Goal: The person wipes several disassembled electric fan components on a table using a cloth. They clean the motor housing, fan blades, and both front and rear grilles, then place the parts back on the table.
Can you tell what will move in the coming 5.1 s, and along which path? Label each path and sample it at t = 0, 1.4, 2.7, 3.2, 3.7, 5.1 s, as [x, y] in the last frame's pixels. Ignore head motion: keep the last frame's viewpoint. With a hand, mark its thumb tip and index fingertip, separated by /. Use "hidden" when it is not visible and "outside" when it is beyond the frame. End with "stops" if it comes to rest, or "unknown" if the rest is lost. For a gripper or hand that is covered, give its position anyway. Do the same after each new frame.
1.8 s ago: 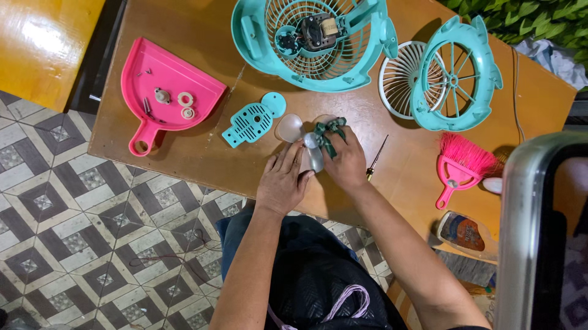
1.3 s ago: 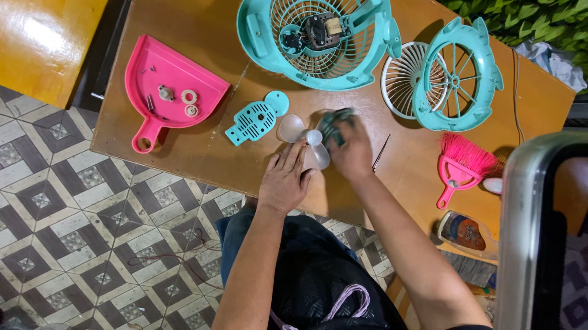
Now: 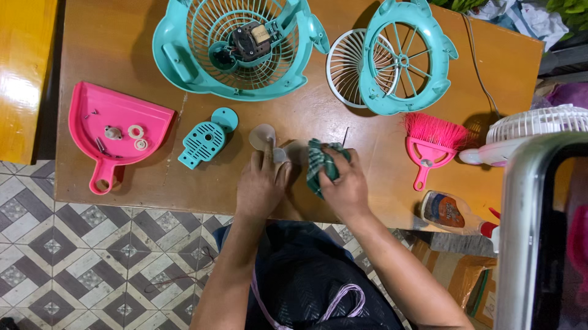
green checked cloth: [323, 163] [299, 150] [301, 152] [325, 167] [311, 145] [382, 176]
translucent three-blade fan propeller: [279, 154] [282, 158] [281, 157] [276, 157] [279, 157] [290, 148]
left hand: [288, 168]/[269, 141] [286, 168]/[276, 150] [285, 167]/[275, 149] [280, 165]/[264, 162] [282, 170]/[273, 147] [269, 182]/[255, 168]
right hand: [320, 168]/[325, 149] [302, 156]/[302, 144] [305, 162]/[301, 148] [328, 170]/[334, 152] [314, 149]/[317, 135] [306, 150]/[306, 144]

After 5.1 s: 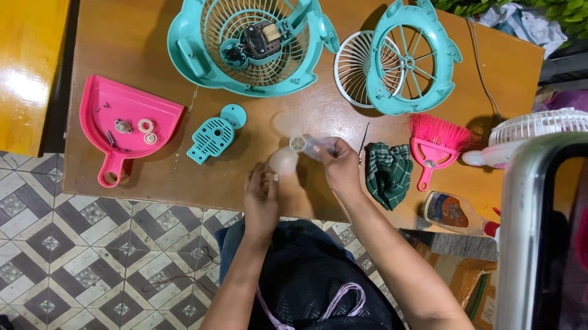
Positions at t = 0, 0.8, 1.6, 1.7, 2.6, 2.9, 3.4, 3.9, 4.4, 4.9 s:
green checked cloth: [388, 173] [399, 171] [309, 145] [320, 135] [317, 146] [312, 143] [334, 130] [308, 172] [305, 189] [309, 154]
translucent three-blade fan propeller: [298, 144] [292, 143] [293, 140] [294, 142] [297, 142] [297, 141] [296, 140] [285, 163] [278, 161] [281, 159]
left hand: [276, 176]/[263, 163] [296, 164]/[289, 130] [303, 164]/[289, 132] [303, 167]/[290, 134] [308, 176]/[289, 135] [304, 177]/[290, 135] [305, 173]/[290, 135] [276, 183]/[275, 146] [279, 164]/[273, 147] [281, 167]/[278, 150]
right hand: [313, 146]/[313, 141] [397, 176]/[409, 159] [315, 153]/[313, 137] [323, 144]/[324, 130] [316, 151]/[325, 144] [310, 153]/[320, 142] [334, 129]/[341, 119] [308, 180]/[315, 169] [307, 192]/[311, 169] [310, 158]/[314, 147]

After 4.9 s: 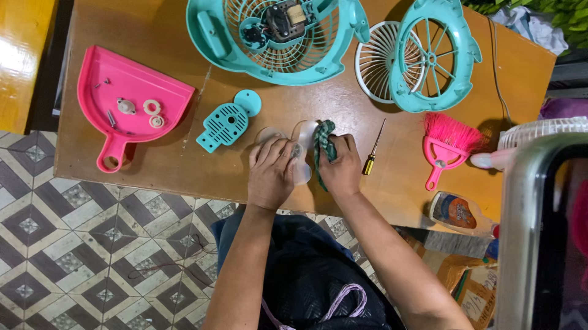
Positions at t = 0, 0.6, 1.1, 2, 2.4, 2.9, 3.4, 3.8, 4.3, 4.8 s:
green checked cloth: [323, 147] [309, 133] [311, 133] [318, 192] [324, 145] [313, 144] [304, 134] [312, 119] [316, 118] [322, 134]
left hand: [294, 159]/[293, 142] [295, 161]/[295, 141] [297, 162]/[294, 144] [304, 156]/[306, 139] [304, 164]/[294, 134] [303, 167]/[292, 135] stops
right hand: [323, 151]/[329, 140] [317, 144]/[313, 126] [321, 142]/[314, 126] [321, 201]/[319, 185] [323, 157]/[324, 137] [316, 150]/[318, 142] [310, 144]/[307, 128] [318, 126]/[317, 112] [322, 128]/[317, 115] [321, 134]/[321, 125]

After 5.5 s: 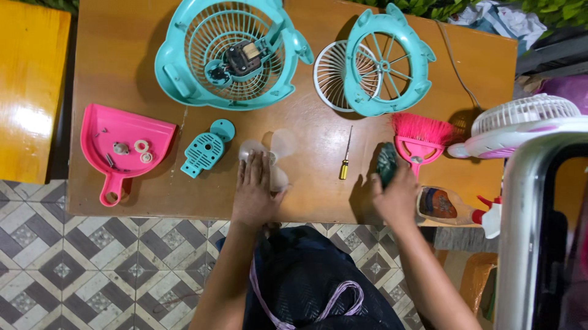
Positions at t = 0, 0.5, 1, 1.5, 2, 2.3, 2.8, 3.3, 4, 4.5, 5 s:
green checked cloth: [386, 165] [387, 176] [387, 176] [387, 176] [387, 176] [387, 176] [387, 176] [387, 176] [387, 176] [402, 170] [396, 162]
translucent three-blade fan propeller: [268, 158] [257, 168] [256, 158] [251, 164] [238, 160] [243, 156] [238, 133] [233, 132] stops
white round fan grille: [348, 76] [348, 76] [348, 76] [348, 76] [348, 76] [347, 80] [327, 112] [315, 126] [296, 164] stops
teal spoked front fan frame: [387, 64] [387, 64] [387, 64] [387, 64] [387, 64] [387, 64] [363, 94] [352, 106] [378, 70] stops
left hand: [288, 187]/[263, 152] [242, 172]/[251, 174] [247, 189]/[224, 175] [251, 179]/[248, 158] [268, 193]/[263, 172] [276, 192]/[268, 161] [279, 163]/[265, 135] [307, 176]/[304, 150] [283, 206]/[282, 185] [283, 206]/[277, 189] [299, 197]/[268, 157]
right hand: [375, 177]/[401, 158] [341, 195]/[349, 178] [333, 177]/[349, 161] [338, 178]/[344, 171] [348, 175]/[356, 166] [325, 132]/[339, 112] [310, 163]/[325, 143] [364, 156]/[353, 162] [382, 114]/[375, 118] [401, 186]/[418, 176] [392, 173]/[416, 156]

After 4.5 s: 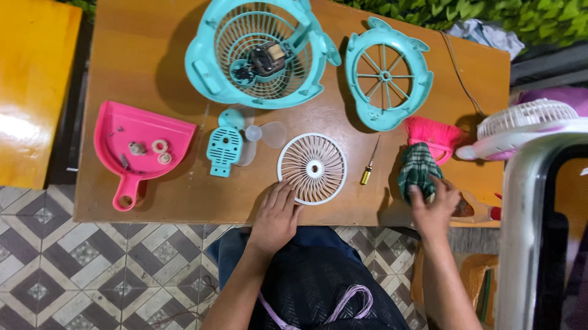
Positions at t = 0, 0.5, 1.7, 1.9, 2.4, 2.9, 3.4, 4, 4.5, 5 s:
green checked cloth: [418, 171] [411, 163] [289, 159] [287, 162] [304, 163] [329, 165] [338, 166] [346, 194] [347, 175] [350, 176]
white round fan grille: [312, 169] [315, 167] [305, 165] [304, 169] [317, 180] [315, 169] [309, 164] [300, 171] stops
left hand: [300, 207]/[293, 190] [315, 198]/[286, 158] [303, 199]/[276, 159] [311, 208]/[275, 161] [311, 208]/[277, 162] [284, 191]/[286, 165] [302, 196]/[285, 162] [301, 197]/[279, 160] stops
right hand: [412, 187]/[429, 178] [402, 175]/[426, 158] [294, 173]/[293, 162] [307, 177]/[307, 168] [326, 180]/[324, 172] [343, 163]/[343, 157] [356, 161]/[352, 161] [355, 192]/[358, 181] [330, 180]/[328, 165] [326, 185]/[327, 171]

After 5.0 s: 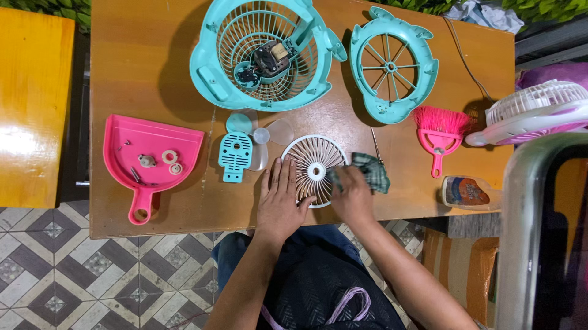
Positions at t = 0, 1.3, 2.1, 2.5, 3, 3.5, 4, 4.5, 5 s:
green checked cloth: [365, 172] [364, 168] [368, 168] [357, 165] [359, 162] [351, 164] [357, 163] [349, 168] [353, 173]
right hand: [337, 182]/[338, 168] [343, 179]/[346, 166] [344, 182]/[349, 171] [330, 180]/[334, 167] [336, 180]/[340, 168] [325, 180]/[330, 165] [333, 177]/[337, 166] [329, 181]/[333, 169] [329, 183]/[334, 172]

